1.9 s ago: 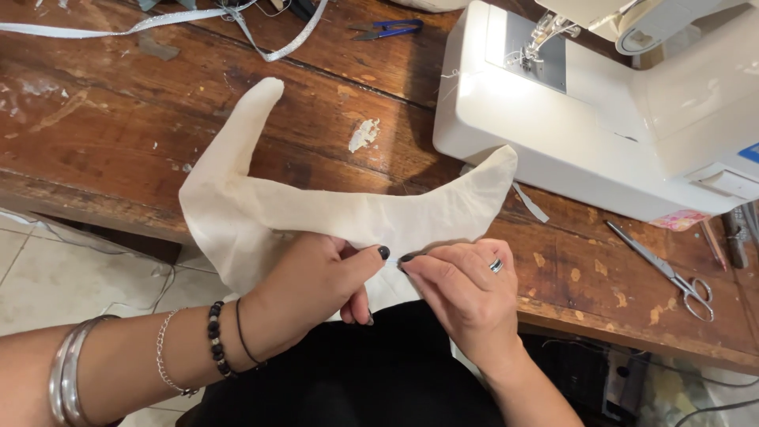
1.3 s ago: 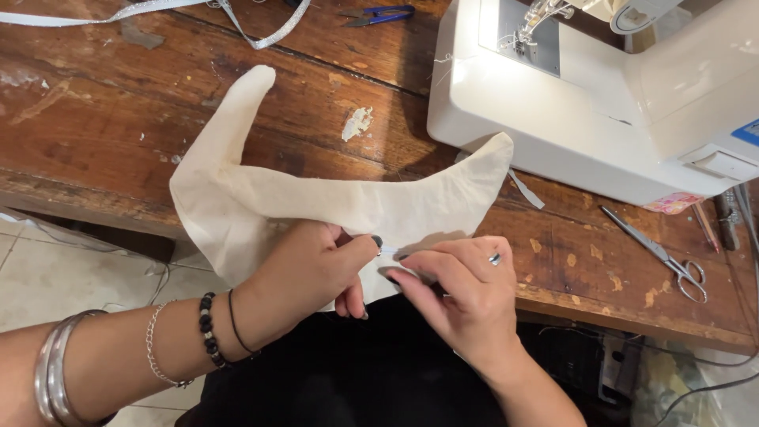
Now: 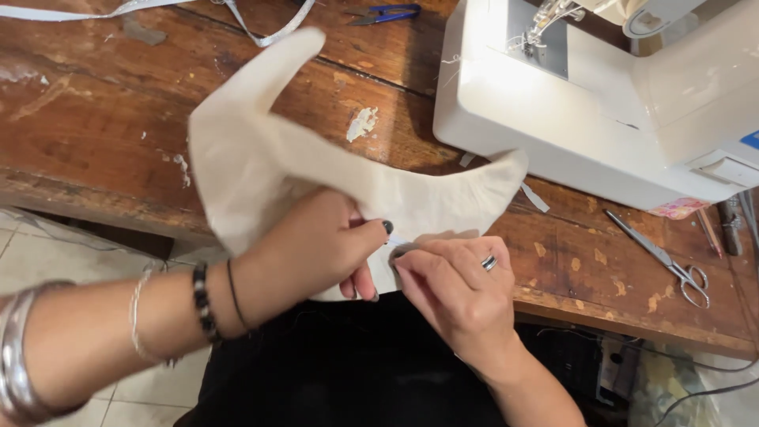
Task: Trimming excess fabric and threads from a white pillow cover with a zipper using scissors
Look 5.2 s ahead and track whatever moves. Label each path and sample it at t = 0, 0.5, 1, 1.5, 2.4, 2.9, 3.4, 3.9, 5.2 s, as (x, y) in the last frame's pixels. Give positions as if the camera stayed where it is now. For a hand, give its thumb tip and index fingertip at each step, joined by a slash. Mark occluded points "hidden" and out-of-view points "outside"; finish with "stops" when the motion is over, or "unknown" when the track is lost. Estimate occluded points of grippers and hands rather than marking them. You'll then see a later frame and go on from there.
large silver scissors: (664, 257) (664, 257) (658, 254) (674, 288) (533, 330) (502, 315) stops
left hand: (379, 238)/(366, 281) (341, 227)/(351, 216) (386, 294)/(379, 287) (376, 247)/(378, 277) (380, 254)/(386, 266) (358, 256)/(380, 269) (441, 234)/(414, 251) (370, 244)/(382, 253) (360, 222)/(367, 243)
right hand: (401, 262)/(404, 261) (605, 257)/(595, 253) (685, 300)/(671, 271) (691, 346)/(699, 309) (567, 380)/(562, 342) (524, 350)/(522, 314) (522, 342)/(529, 318) (519, 340)/(528, 319) (515, 343)/(527, 323)

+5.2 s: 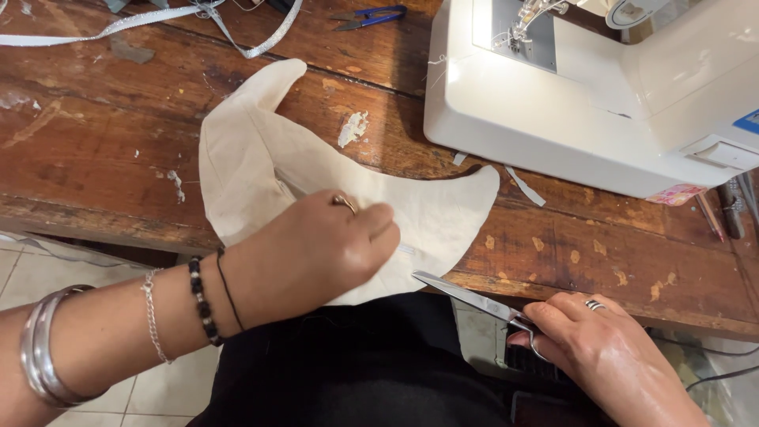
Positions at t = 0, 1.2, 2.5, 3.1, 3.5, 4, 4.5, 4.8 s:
white crescent-shaped pillow cover: (320, 184) (310, 176) (306, 187) (302, 181) (312, 192) (321, 194) (324, 202) (317, 200)
large silver scissors: (500, 312) (503, 308) (469, 282) (483, 281) (512, 290) (506, 293) (502, 305) (516, 314)
left hand: (355, 227)/(363, 247) (360, 232)/(359, 221) (341, 228)/(350, 253) (329, 229)/(352, 236) (370, 257)/(383, 246) (363, 247)/(376, 257) (388, 299)/(396, 287) (385, 303)/(386, 296)
right hand: (517, 339)/(528, 319) (524, 339)/(534, 321) (489, 312)/(519, 302) (501, 314)/(528, 293) (533, 323)/(560, 309) (529, 321)/(560, 320) (526, 325)/(550, 320) (538, 344)/(554, 311)

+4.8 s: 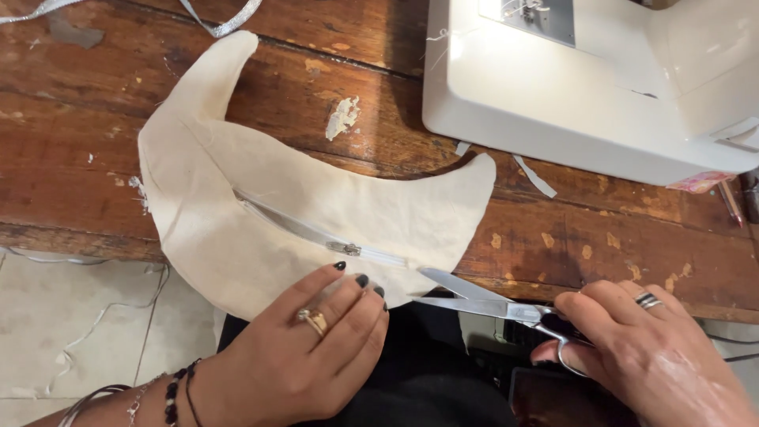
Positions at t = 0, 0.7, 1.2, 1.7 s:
large silver scissors: (522, 313) (492, 302) (533, 291) (488, 346)
left hand: (380, 326)/(381, 314) (382, 278)/(385, 271) (390, 336)/(350, 306) (394, 292)/(386, 292)
right hand: (545, 346)/(563, 310) (515, 324)/(540, 303) (544, 356)/(562, 301) (561, 384)/(541, 426)

